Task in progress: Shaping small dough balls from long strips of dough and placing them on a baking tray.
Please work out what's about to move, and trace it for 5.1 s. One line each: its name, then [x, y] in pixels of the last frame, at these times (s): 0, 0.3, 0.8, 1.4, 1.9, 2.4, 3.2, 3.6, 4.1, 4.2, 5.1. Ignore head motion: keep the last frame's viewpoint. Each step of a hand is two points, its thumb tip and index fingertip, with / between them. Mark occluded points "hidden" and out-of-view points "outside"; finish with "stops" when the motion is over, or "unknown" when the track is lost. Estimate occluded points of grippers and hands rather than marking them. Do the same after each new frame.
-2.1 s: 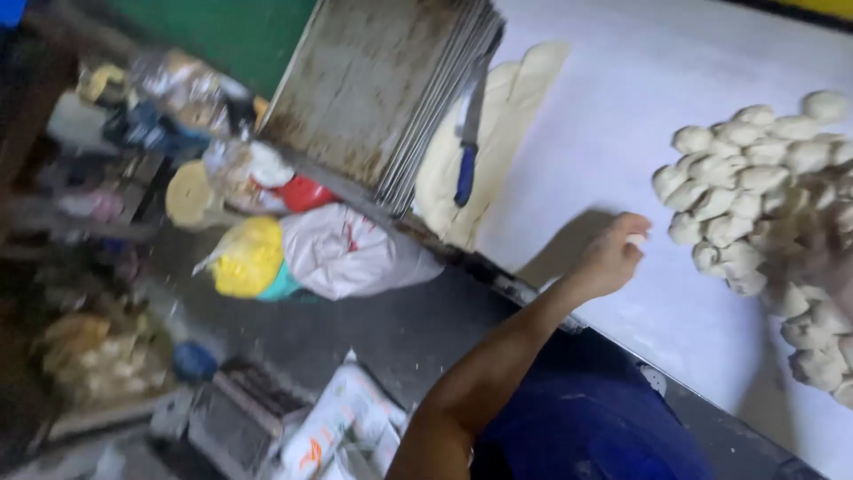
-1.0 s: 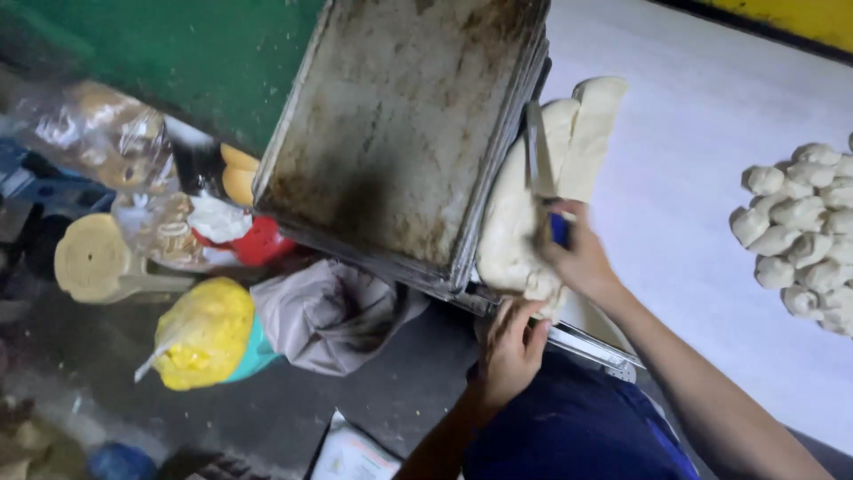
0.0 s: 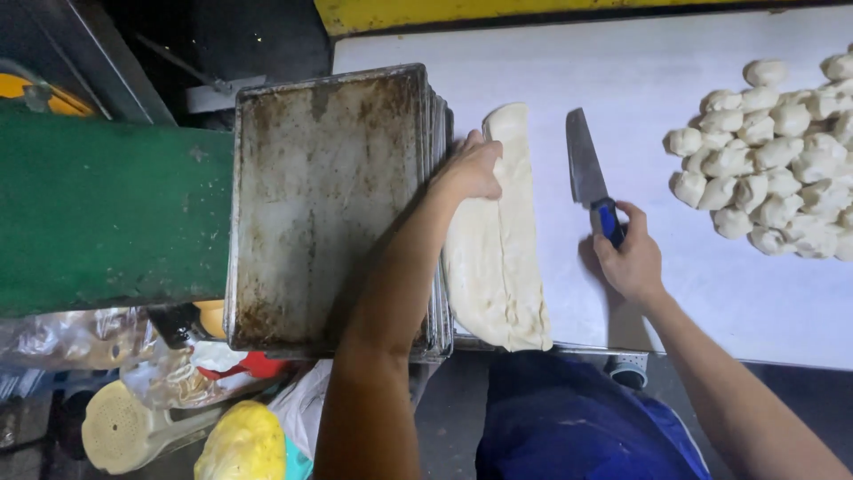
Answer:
blue-handled knife: [590, 180] [620, 132] [806, 146] outside outside [846, 139] [641, 167] [605, 167] [640, 324] [654, 366] [710, 201]
thick long dough piece: [475, 253] [474, 257] [475, 258] [507, 390] [613, 265] [621, 194] [610, 200] [609, 195] [619, 196] [628, 193] [621, 193]
left hand: [493, 193]/[498, 157] [500, 211]/[495, 171] [503, 226]/[492, 187] [561, 428]/[556, 397] [712, 168]/[683, 107] [645, 272]/[637, 232] [608, 200]/[604, 181] [583, 215]/[580, 199] [603, 242]/[604, 225] [595, 242]/[595, 230] [627, 200]/[585, 186]
right hand: [598, 236]/[620, 203] [627, 202]/[650, 167] [769, 210]/[788, 192] [486, 352]/[474, 338] [677, 418]/[639, 371] [810, 201]/outside [656, 207]/[670, 206] [624, 196]/[631, 192] [650, 355]/[656, 362] [667, 405]/[667, 406] [686, 226]/[706, 231]

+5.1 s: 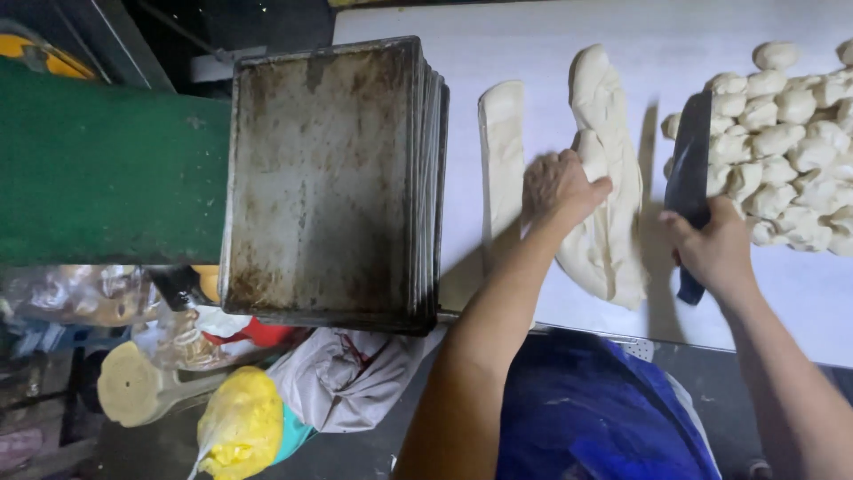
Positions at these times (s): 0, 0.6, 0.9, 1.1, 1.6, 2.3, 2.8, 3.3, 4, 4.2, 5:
blue-handled knife: [689, 187] [689, 179] [676, 169] [657, 168] [388, 171] [373, 184] stops
thick long dough piece: [617, 173] [617, 173] [617, 173] [617, 173] [617, 173] [620, 181] [746, 258] [713, 283] [679, 259] [690, 257] [692, 267]
short tapered dough piece: [582, 227] [463, 219] [461, 208] stops
left hand: [611, 184]/[572, 169] [483, 177]/[448, 134] [581, 258]/[579, 242] [600, 288]/[599, 283] [559, 315]/[561, 322] [633, 84]/[609, 72] [647, 218]/[612, 195] [665, 281]/[639, 254] [623, 212]/[618, 184] [631, 213]/[609, 185] [694, 297]/[663, 265]
right hand: [669, 212]/[689, 218] [490, 310]/[498, 272] [666, 251]/[697, 212] [648, 249]/[687, 203] [422, 244]/[421, 211] [590, 278]/[645, 249] outside/[839, 249] [652, 294]/[655, 252] [627, 239]/[626, 208] [629, 246]/[633, 212] [740, 291]/[764, 271]

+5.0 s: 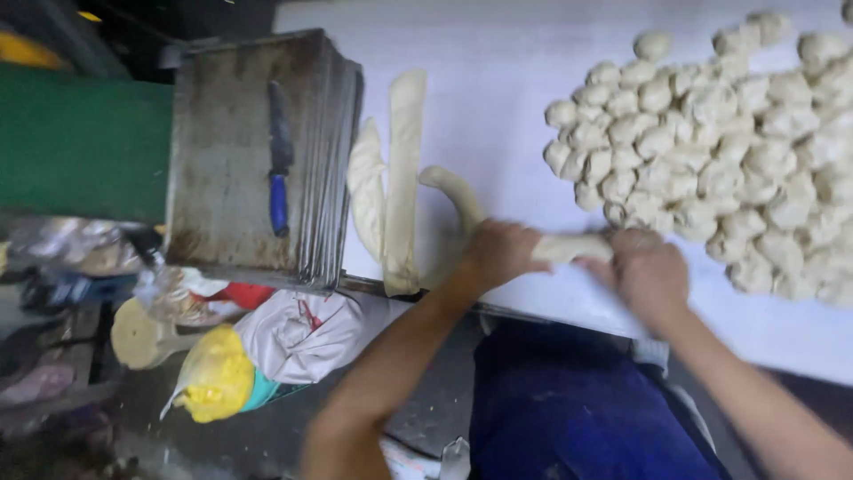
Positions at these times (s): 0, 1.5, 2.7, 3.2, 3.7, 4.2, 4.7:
thick long dough piece: [553, 247] [469, 254] [471, 271] [459, 272] [444, 273] [430, 252] [427, 239]
left hand: [546, 273]/[527, 243] [509, 235]/[500, 204] [589, 253]/[584, 248] [550, 261]/[533, 232] [560, 252]/[550, 232] [518, 242]/[514, 227] [521, 200]/[518, 207]
right hand: [577, 267]/[605, 252] [522, 255]/[522, 220] [586, 226]/[590, 233] [594, 174]/[624, 181] [552, 213]/[560, 218] [549, 194]/[555, 185] [520, 265]/[512, 268]

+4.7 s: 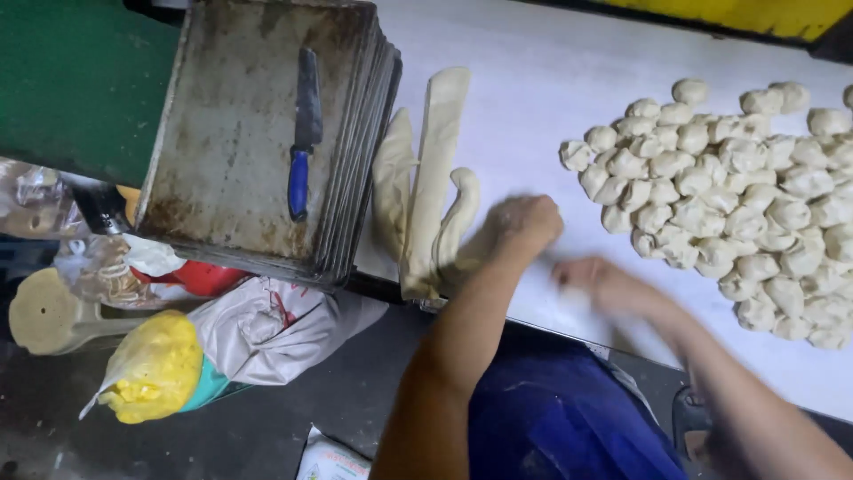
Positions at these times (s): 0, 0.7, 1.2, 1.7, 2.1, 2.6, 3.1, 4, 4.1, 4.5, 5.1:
thick long dough piece: [453, 240] [446, 236] [448, 229] [445, 226] [445, 237] [475, 243] [474, 237] [470, 210] [464, 214] [489, 223] [513, 246]
small dough ball: hidden hidden hidden hidden hidden hidden hidden hidden [548, 340] [546, 118] [546, 118]
left hand: [557, 211]/[547, 217] [550, 239]/[542, 228] [518, 265]/[506, 231] [524, 241]/[512, 196] [536, 261]/[525, 243] [556, 247]/[546, 220] [564, 244]/[559, 235] [548, 233]/[545, 225] [541, 211]/[537, 213] [501, 244]/[492, 212] [562, 265]/[556, 240]
right hand: [554, 277]/[542, 278] [553, 226]/[547, 230] [515, 222]/[513, 235] [549, 231]/[556, 210] [523, 223]/[524, 230] [599, 226]/[612, 209] [568, 215]/[564, 220] [562, 221]/[557, 235] [535, 293]/[529, 298] [519, 249]/[517, 211] [575, 259]/[582, 234]

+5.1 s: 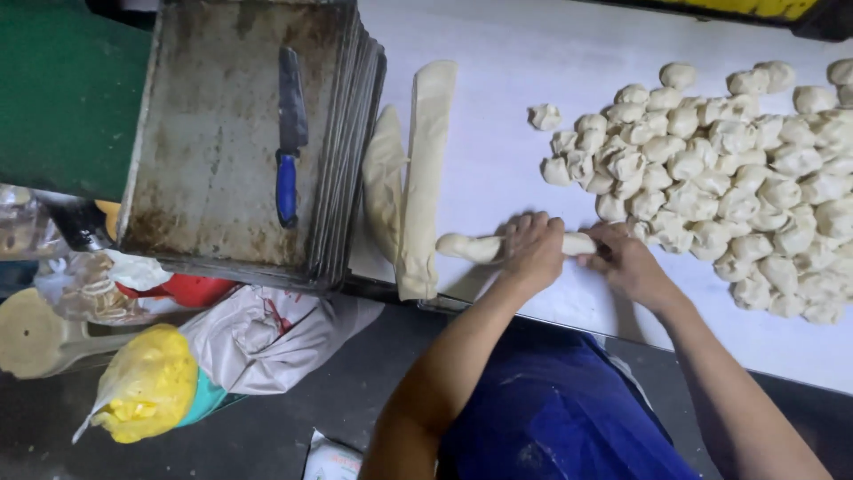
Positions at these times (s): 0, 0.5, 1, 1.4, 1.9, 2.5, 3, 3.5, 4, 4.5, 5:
thick long dough piece: [513, 247] [501, 251] [507, 239] [485, 253] [487, 237] [475, 224] [468, 242] [480, 215] [518, 217] [493, 231] [503, 233]
left hand: [564, 264]/[557, 239] [586, 248]/[579, 235] [543, 256]/[538, 234] [562, 244]/[554, 223] [517, 247]/[512, 229] [518, 209]/[514, 210] [520, 243]/[512, 224] [496, 240]/[486, 216] [527, 227]/[520, 222] [490, 253]/[479, 214] [523, 254]/[519, 216]
right hand: [577, 257]/[583, 232] [591, 214]/[589, 228] [614, 201]/[618, 197] [561, 207]/[560, 221] [552, 201]/[548, 199] [523, 264]/[516, 255] [513, 210]/[517, 220] [532, 183]/[539, 184] [527, 212]/[531, 216] [515, 239]/[517, 205] [530, 212]/[526, 221]

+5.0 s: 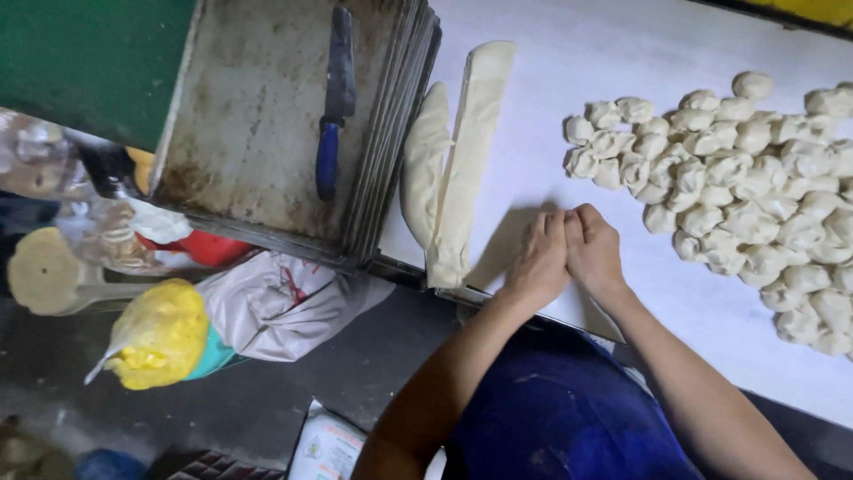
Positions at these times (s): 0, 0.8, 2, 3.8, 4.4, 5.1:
thick long dough piece: [543, 228] [562, 233] hidden hidden hidden hidden
flat long dough strip: [467, 164] [467, 164] [467, 164] [659, 282] [618, 253] [611, 247]
left hand: [560, 252]/[561, 212] [565, 249]/[563, 221] [814, 377]/[803, 386] [502, 265]/[516, 251] [547, 160]/[540, 123] [546, 245]/[574, 180]
right hand: [573, 210]/[566, 218] [579, 218]/[571, 212] [664, 157]/[705, 174] unknown

